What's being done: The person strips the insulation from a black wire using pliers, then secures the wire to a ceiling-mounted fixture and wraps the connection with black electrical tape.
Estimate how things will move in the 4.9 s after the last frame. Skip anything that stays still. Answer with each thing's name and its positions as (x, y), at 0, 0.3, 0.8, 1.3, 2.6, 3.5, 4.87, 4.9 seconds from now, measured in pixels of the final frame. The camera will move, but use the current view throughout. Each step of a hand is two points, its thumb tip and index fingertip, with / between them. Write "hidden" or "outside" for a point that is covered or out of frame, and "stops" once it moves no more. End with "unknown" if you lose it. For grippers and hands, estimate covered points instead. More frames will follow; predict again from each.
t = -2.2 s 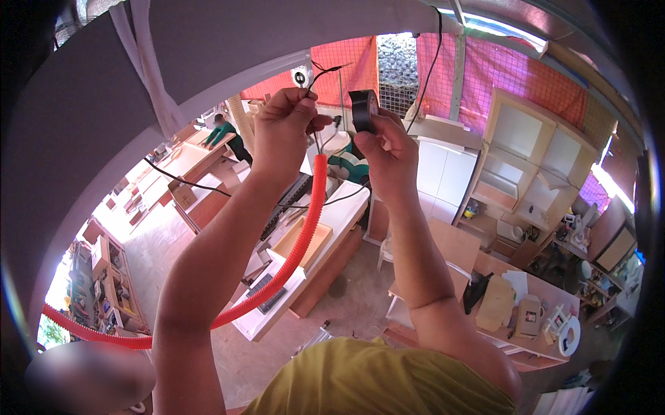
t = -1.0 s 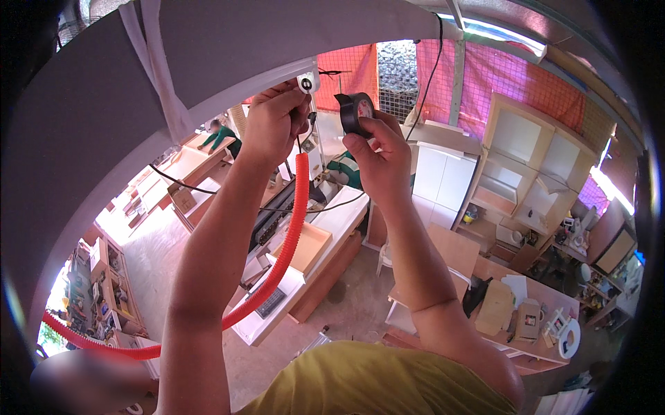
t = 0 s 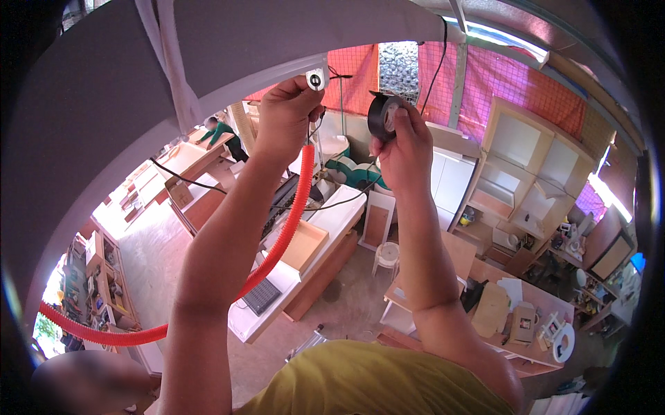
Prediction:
black electrical tape roll: (386, 117) (389, 116) (381, 105) (363, 95) (368, 107) (358, 101) (353, 110) (355, 109)
black wire: (316, 98) (319, 95) (338, 70) (338, 75) (318, 93) (325, 83) (330, 95) (330, 94)
left hand: (317, 86)/(318, 88) (322, 101)/(304, 98) (327, 85)/(331, 67) (328, 75)/(329, 70) (327, 102)/(304, 91) (317, 89)/(318, 86) (321, 102)/(325, 99) (322, 102)/(326, 99)
right hand: (400, 109)/(388, 100) (403, 110)/(394, 102) (391, 97)/(382, 97) (374, 86)/(367, 92) (378, 100)/(371, 104) (371, 97)/(362, 103) (366, 105)/(358, 112) (366, 105)/(358, 112)

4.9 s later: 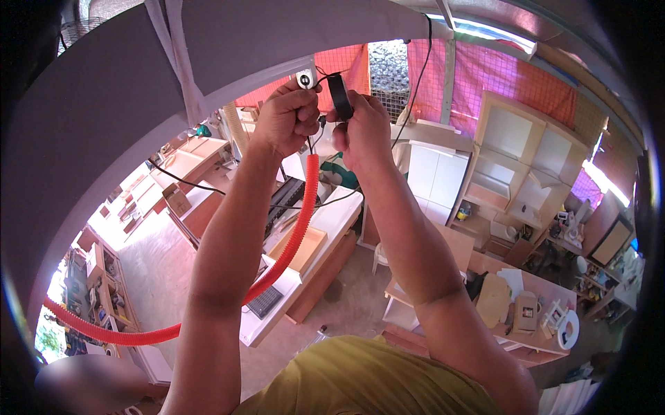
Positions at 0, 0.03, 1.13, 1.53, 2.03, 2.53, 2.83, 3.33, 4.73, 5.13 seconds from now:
black electrical tape roll: (340, 98) (341, 97) (340, 86) (342, 85) (342, 86) (343, 86) (342, 84) (342, 83) (351, 99) (355, 49)
black wire: (317, 84) (317, 83) (316, 74) (318, 74) (319, 84) (317, 96) (311, 93) (313, 97) (317, 117) (311, 117)
left hand: (310, 92)/(313, 88) (310, 91)/(313, 88) (309, 78)/(324, 64) (308, 76)/(323, 64) (324, 71)/(327, 70) (319, 65)/(326, 63) (315, 64)/(326, 65) (321, 67)/(323, 72) (326, 67)/(321, 73) (321, 77)/(322, 73)
right hand: (351, 92)/(344, 100) (351, 92)/(344, 100) (353, 77)/(350, 83) (354, 76)/(352, 83) (353, 77)/(350, 84) (353, 79)/(348, 86) (352, 78)/(345, 83) (353, 76)/(347, 81) (346, 123)/(346, 112) (356, 56)/(353, 63)

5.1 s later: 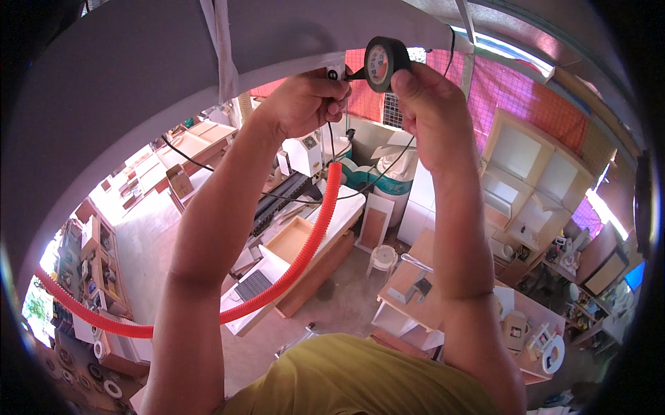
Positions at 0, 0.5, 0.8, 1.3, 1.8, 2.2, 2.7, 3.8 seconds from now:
black electrical tape roll: (386, 64) (383, 47) (378, 42) (375, 55) (374, 103) (377, 106) (386, 89) (390, 121)
black wire: (330, 124) (329, 124) (317, 125) (320, 126) (332, 129) (334, 116) (351, 69) (347, 134)
left hand: (346, 85)/(347, 82) (334, 82)/(344, 76) (333, 85)/(342, 78) (333, 84)/(345, 76) (338, 81)/(348, 78) (337, 81)/(334, 82) (351, 82)/(348, 77) (354, 70)/(348, 74)
right hand: (387, 72)/(381, 77) (391, 41)/(381, 52) (393, 50)/(381, 46) (387, 78)/(384, 59) (369, 125)/(377, 116) (377, 116)/(383, 116) (385, 102)/(390, 102) (381, 140)/(388, 135)

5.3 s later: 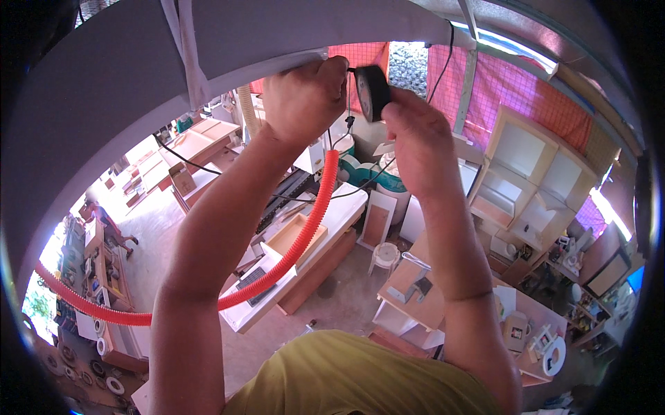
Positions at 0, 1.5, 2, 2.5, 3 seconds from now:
black electrical tape roll: (372, 93) (401, 40) (390, 91) (369, 116) (395, 56)
black wire: (330, 133) (356, 75) stops
right hand: (378, 113)/(370, 85) (406, 79)/(397, 42) (400, 168)/(374, 93) (378, 168)/(368, 123) (403, 100)/(402, 62)

